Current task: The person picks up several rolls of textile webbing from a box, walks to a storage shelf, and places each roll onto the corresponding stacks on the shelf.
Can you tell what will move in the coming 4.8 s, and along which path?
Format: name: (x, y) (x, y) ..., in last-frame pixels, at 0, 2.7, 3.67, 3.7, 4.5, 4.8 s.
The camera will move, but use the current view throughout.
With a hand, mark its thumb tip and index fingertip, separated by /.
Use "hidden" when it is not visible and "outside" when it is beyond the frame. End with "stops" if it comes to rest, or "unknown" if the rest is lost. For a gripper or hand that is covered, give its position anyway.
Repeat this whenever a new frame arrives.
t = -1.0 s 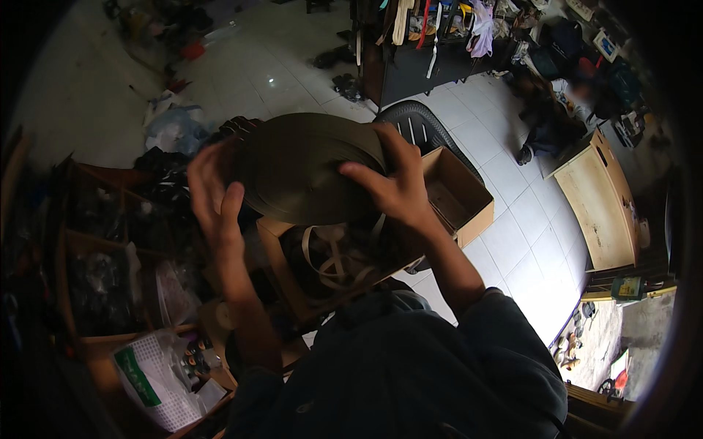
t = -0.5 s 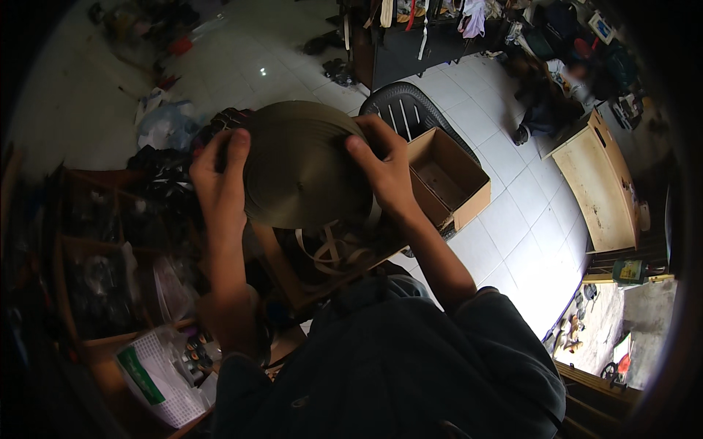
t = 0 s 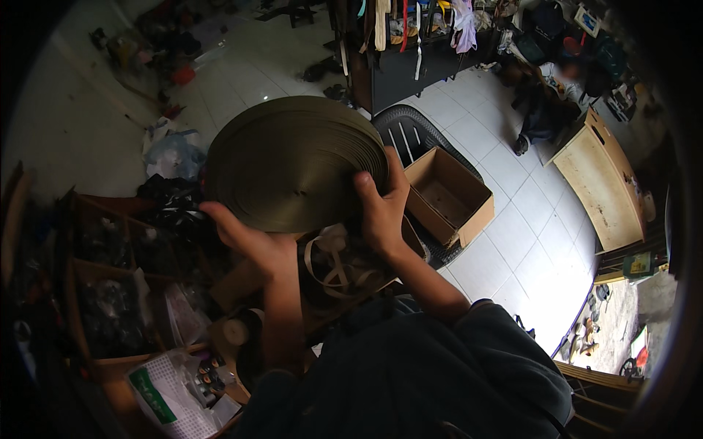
large olive green webbing roll: (294, 167) (577, 144) (540, 59) (538, 56) (511, 5) outside
left hand: (199, 207)/(222, 171) (575, 126)/(568, 131) (529, 55)/(525, 55) (529, 52)/(522, 51) (522, 15)/outside outside
right hand: (347, 175)/(362, 153) (585, 139)/(582, 134) (550, 58)/(545, 57) (548, 55)/(544, 54) (522, 8)/(512, 6) outside

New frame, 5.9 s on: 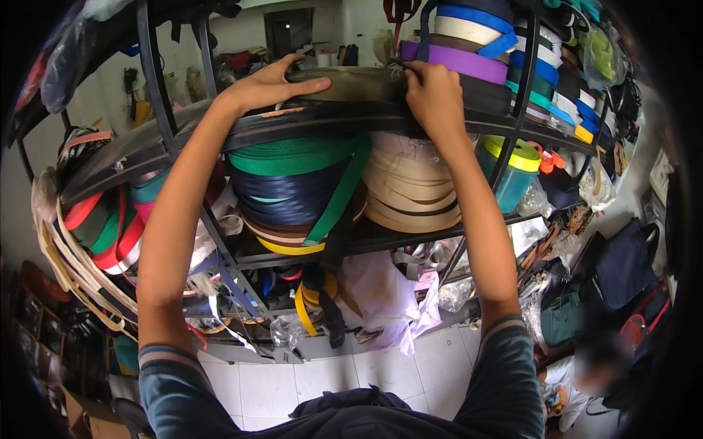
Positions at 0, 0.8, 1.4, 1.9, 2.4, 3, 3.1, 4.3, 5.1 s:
left hand: (321, 87)/(296, 54) outside unknown
right hand: (408, 73)/(406, 65) (309, 377)/(300, 377) outside unknown

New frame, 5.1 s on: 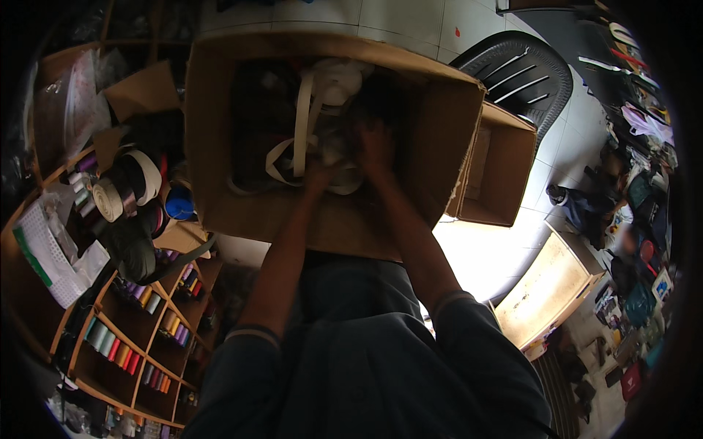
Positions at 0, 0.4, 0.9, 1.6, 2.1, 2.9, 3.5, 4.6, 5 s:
large cream webbing roll: hidden hidden hidden hidden hidden (391, 231) (432, 398) (282, 245) (207, 273)
smaller beige webbing roll: hidden hidden hidden hidden hidden (247, 140) (266, 279) (280, 243) (225, 283)
grey webbing roll: hidden hidden hidden hidden hidden (395, 203) (489, 402) (311, 243) (336, 133)
left hand: (345, 162)/(323, 152) (339, 141)/(321, 135) (321, 145)/(306, 121) (329, 142)/(321, 128) (341, 137)/(339, 129) (218, 180)/(204, 151) (232, 313)/(237, 269) (238, 255)/(232, 221) (205, 320)/(188, 285)
right hand: (365, 146)/(365, 121) (362, 124)/(357, 104) (350, 137)/(335, 119) (355, 160)/(346, 153) (363, 171)/(350, 156) (408, 252)/(435, 214) (437, 406)/(503, 407) (337, 292)/(319, 232) (369, 137)/(372, 123)

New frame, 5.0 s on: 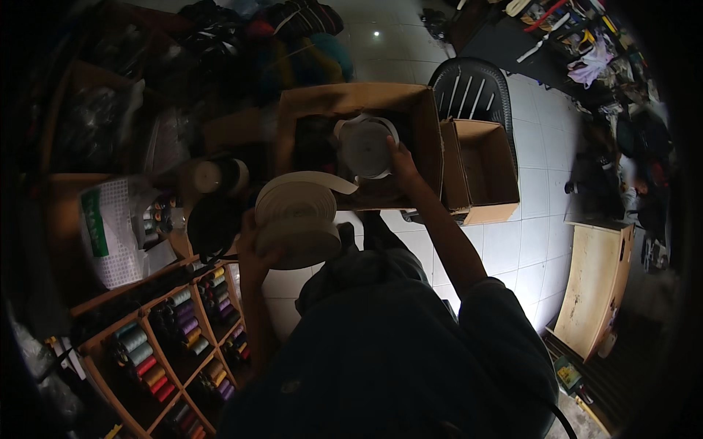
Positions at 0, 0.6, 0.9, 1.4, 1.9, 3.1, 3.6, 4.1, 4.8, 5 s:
large cream webbing roll: (297, 201) (295, 187) (325, 166) (395, 150) (437, 161) (364, 120) (383, 56) (413, 63) (420, 88) (419, 111)
smaller beige webbing roll: (299, 244) (301, 244) (323, 216) (331, 190) (323, 181) stops
grey webbing roll: (367, 147) (385, 181) hidden hidden hidden hidden hidden hidden hidden hidden
left hand: (284, 249)/(274, 222) (290, 248)/(275, 224) (316, 222)/(304, 194) (320, 183)/(317, 174) (322, 166)/(311, 153) (353, 129)/(363, 88) (377, 18)/(365, 5) (431, 44)/(423, 10) (399, 44)/(397, 43) (369, 76)/(380, 74)
right hand: (385, 138)/(387, 142) (391, 162)/(398, 156) (376, 129)/(375, 117) (407, 144)/(404, 138) (454, 160)/(454, 152) (431, 146)/(440, 116) (412, 81)/(422, 61) (450, 63)/(448, 49) (459, 84)/(453, 83) (461, 113)/(450, 112)

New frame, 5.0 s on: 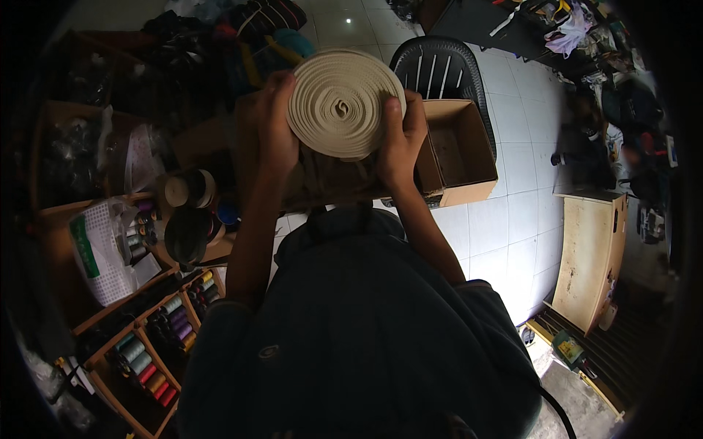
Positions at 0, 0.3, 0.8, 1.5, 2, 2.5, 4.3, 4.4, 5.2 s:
large cream webbing roll: (344, 104) (336, 133) (337, 119) (334, 124) (353, 89) (374, 66) (469, 359) (468, 365) (517, 396)
left hand: (287, 79)/(301, 74) (349, 102)/(343, 97) (300, 96)/(299, 78) (331, 98)/(326, 64) (311, 63)/(312, 33) (331, 63)/(314, 33) (477, 370)/(486, 344) (478, 376)/(488, 349) (533, 392)/(530, 380)
right hand: (388, 99)/(382, 98) (362, 110)/(364, 106) (344, 129)/(359, 105) (343, 130)/(357, 98) (359, 111)/(373, 83) (374, 87)/(390, 64) (479, 373)/(499, 365) (479, 377)/(499, 370) (499, 399)/(502, 393)

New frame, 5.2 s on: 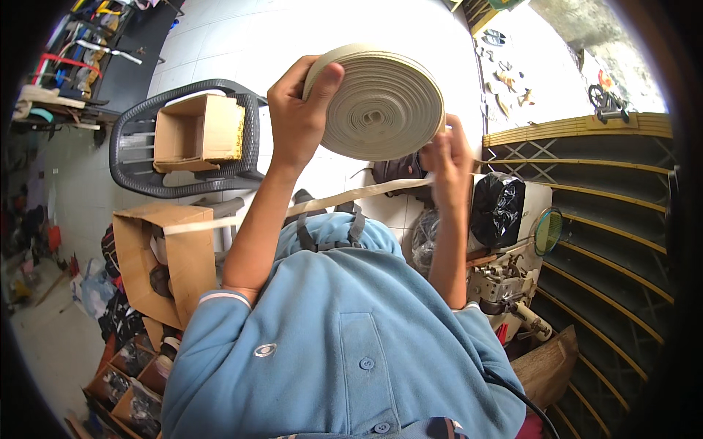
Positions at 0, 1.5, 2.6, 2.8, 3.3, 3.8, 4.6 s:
large cream webbing roll: (375, 104) outside outside outside outside outside outside
left hand: (339, 66)/(344, 69) outside outside outside outside outside unknown
right hand: (431, 132)/(428, 120) outside outside outside outside outside outside

